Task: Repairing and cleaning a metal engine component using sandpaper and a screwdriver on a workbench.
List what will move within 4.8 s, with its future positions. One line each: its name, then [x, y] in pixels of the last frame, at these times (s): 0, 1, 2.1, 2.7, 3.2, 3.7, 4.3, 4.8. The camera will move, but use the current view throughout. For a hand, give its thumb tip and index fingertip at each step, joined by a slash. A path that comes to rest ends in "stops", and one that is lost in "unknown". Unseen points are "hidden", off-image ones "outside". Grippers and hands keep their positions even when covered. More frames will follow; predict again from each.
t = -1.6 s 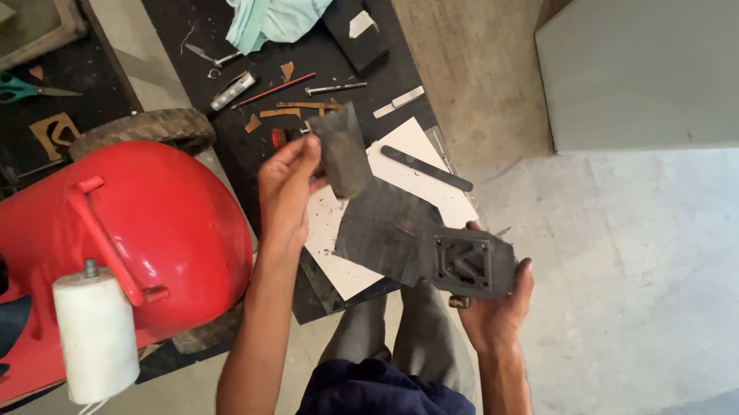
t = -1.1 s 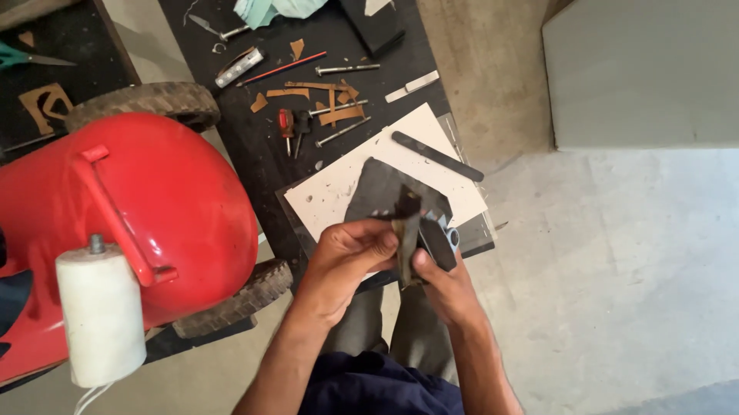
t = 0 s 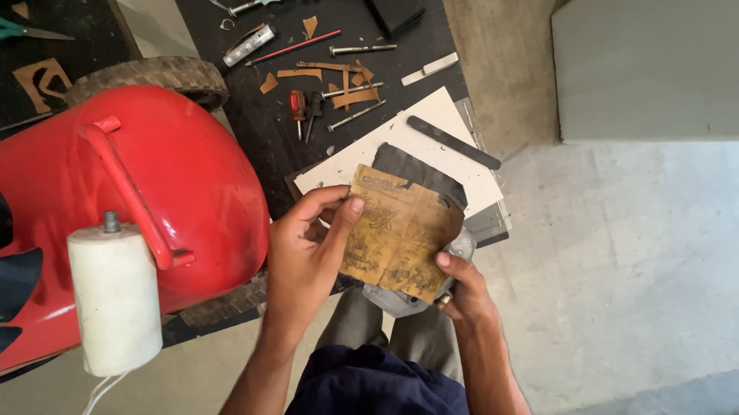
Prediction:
grey metal cylinder head: [430, 277] [447, 269] [484, 271] [403, 205] [400, 202] [403, 207] [505, 242] [541, 273]
small yellow-backed sandpaper piece: [398, 234] [410, 260] [418, 200] [409, 186] stops
left hand: [357, 203]/[356, 196] [426, 318]/[394, 220] [399, 215]/[386, 186] [390, 246]/[367, 170] [388, 241]/[369, 168] [399, 243]/[368, 169] [397, 252]/[383, 174] [407, 229]/[416, 183]
right hand: [434, 252]/[415, 242] [448, 266]/[442, 279] [508, 270]/[485, 235] [374, 236]/[408, 183] [377, 235]/[400, 184] [378, 242]/[399, 189] [490, 263]/[535, 210] [594, 267]/[521, 231]

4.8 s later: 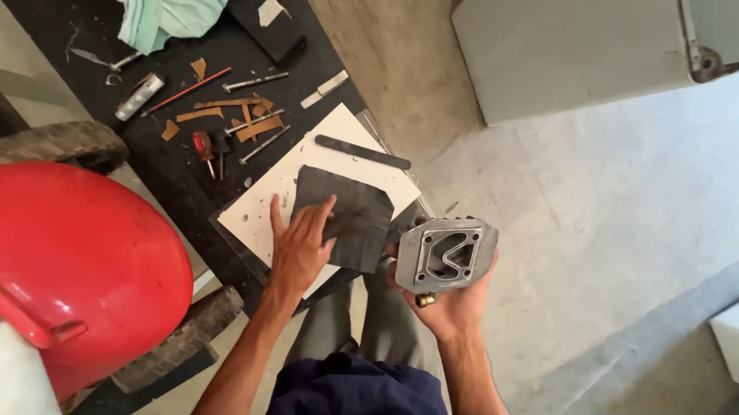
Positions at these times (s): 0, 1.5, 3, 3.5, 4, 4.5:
grey metal cylinder head: [447, 256] [433, 187] [324, 210] [326, 217] [321, 220] [321, 220]
small yellow-backed sandpaper piece: [346, 214] [165, 81] hidden hidden hidden hidden
large dark grey sandpaper sheet: [343, 219] [176, 83] hidden [105, 50] stops
left hand: [337, 240]/[331, 196] [192, 133]/[157, 157] [221, 404]/[209, 389] [274, 407]/[258, 406] outside outside
right hand: [488, 240]/[424, 222] [470, 153]/[430, 155] [305, 248]/[332, 188] [303, 258]/[335, 188] [244, 364]/[243, 344] outside

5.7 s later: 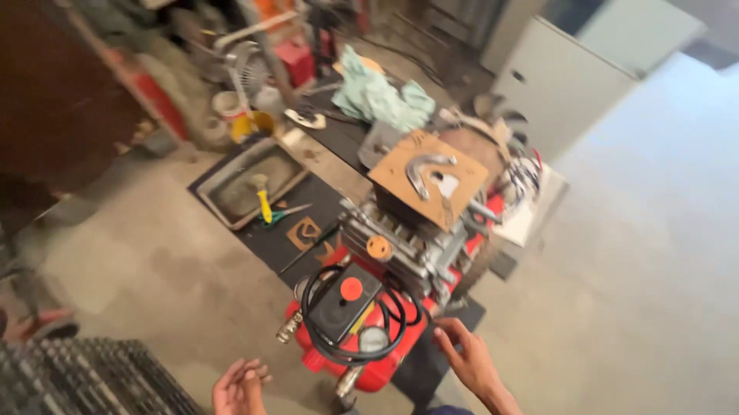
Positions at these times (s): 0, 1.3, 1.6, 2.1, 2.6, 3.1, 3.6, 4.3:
red craft knife handle: hidden [316, 285] [316, 285] [316, 285] [316, 285] [318, 280] [245, 214] [224, 211]
silver and blue blade holder: hidden [325, 268] [325, 268] [325, 268] [325, 268] [325, 269] [257, 203] [228, 188]
left hand: [249, 377]/[238, 366] [218, 288]/[225, 281] [185, 254]/[193, 251] [237, 228]/[244, 226] [292, 218]/[300, 219] [253, 178]/[262, 181] [228, 150]/[246, 153] [232, 170]/[235, 172]

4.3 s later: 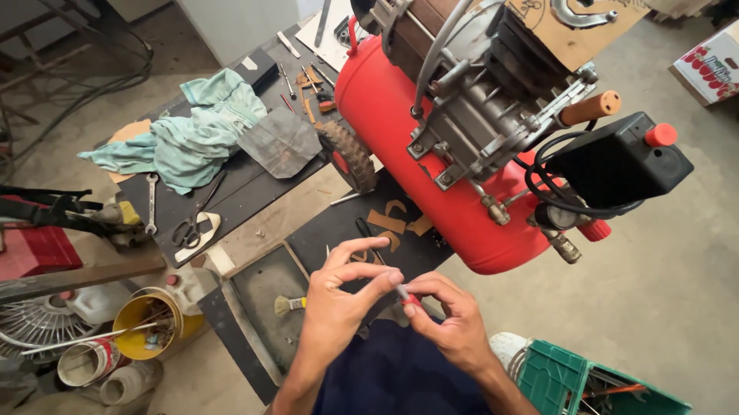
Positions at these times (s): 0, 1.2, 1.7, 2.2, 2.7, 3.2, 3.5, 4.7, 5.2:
red craft knife handle: [412, 303] [420, 323] [427, 326] [430, 333] [426, 341] [422, 336] [420, 334] [422, 354] [421, 359]
silver and blue blade holder: [401, 289] [409, 303] [412, 305] [416, 318] [407, 332] [402, 322] [403, 320] [405, 321] [391, 324]
left hand: [396, 274]/[396, 272] [395, 291]/[400, 292] [395, 292]/[398, 293] [397, 307]/[402, 308] [387, 326]/[399, 313] [396, 323]/[392, 307] [393, 319]/[392, 306] [374, 309]/[414, 348] [367, 317]/[406, 354]
right hand: [406, 305]/[403, 293] [423, 306]/[398, 321] [426, 309]/[407, 326] [437, 327]/[409, 332] [427, 344]/[406, 339] [423, 340]/[401, 333] [421, 338]/[397, 330] [417, 340]/[407, 360] [403, 353]/[399, 358]

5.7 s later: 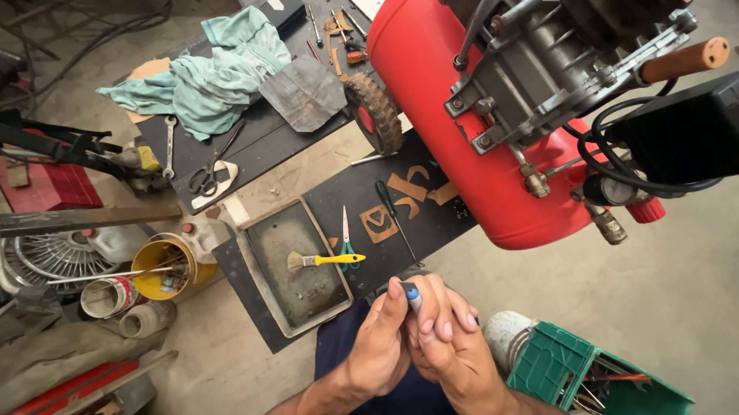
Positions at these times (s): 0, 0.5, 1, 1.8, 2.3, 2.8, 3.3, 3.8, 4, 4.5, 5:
red craft knife handle: [439, 331] [437, 335] [444, 330] [437, 342] [429, 317] [420, 314] [431, 317] [436, 307] [428, 306] [436, 290] [436, 281]
silver and blue blade holder: [413, 297] [426, 309] [430, 303] [422, 315] [396, 300] [389, 289] [388, 282] [390, 279] [389, 278] [383, 269] [384, 262]
left hand: [392, 283]/[425, 334] [385, 299]/[449, 334] [423, 303]/[462, 299] [419, 320]/[440, 312] [396, 317]/[399, 294] [384, 303]/[398, 284] [384, 292]/[400, 280] [384, 287]/[401, 276] [384, 287]/[400, 276] [376, 276]/[401, 274] [377, 272]/[404, 273]
right hand: [424, 334]/[408, 326] [432, 334]/[429, 354] [447, 314]/[456, 347] [440, 327]/[426, 354] [420, 328]/[417, 300] [431, 324]/[412, 282] [410, 336]/[429, 279] [413, 327]/[434, 291] [443, 301]/[412, 276] [428, 308]/[443, 287] [437, 287]/[436, 271]

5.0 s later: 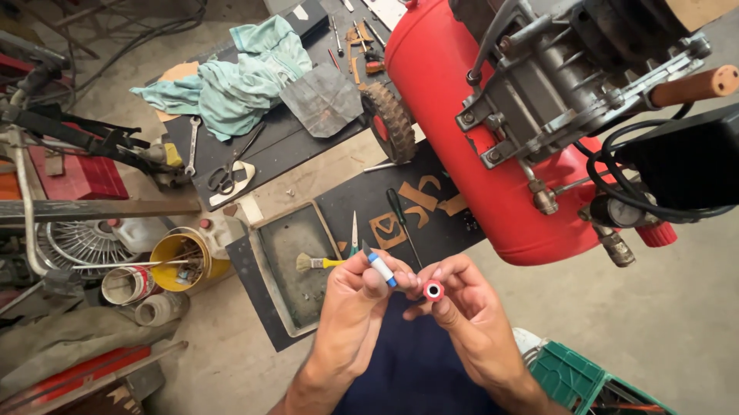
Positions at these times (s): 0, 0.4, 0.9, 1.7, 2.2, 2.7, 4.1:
red craft knife handle: [434, 292] [457, 269] [460, 265] [463, 262] [514, 282] [511, 292] [446, 257]
silver and blue blade holder: [382, 270] [393, 274] [398, 276] [421, 289] [436, 292] [443, 285] [425, 288]
left hand: [373, 279]/[402, 282] [389, 280]/[414, 263] [396, 275]/[427, 263] [433, 296]/[426, 279] [451, 300]/[437, 279] [452, 295]/[439, 276] [436, 286]/[419, 275]
right hand: [434, 298]/[435, 282] [453, 288]/[441, 253] [468, 283]/[443, 263] [473, 276]/[447, 261] [466, 302]/[456, 264] [460, 277]/[461, 276] [431, 273]/[425, 267]

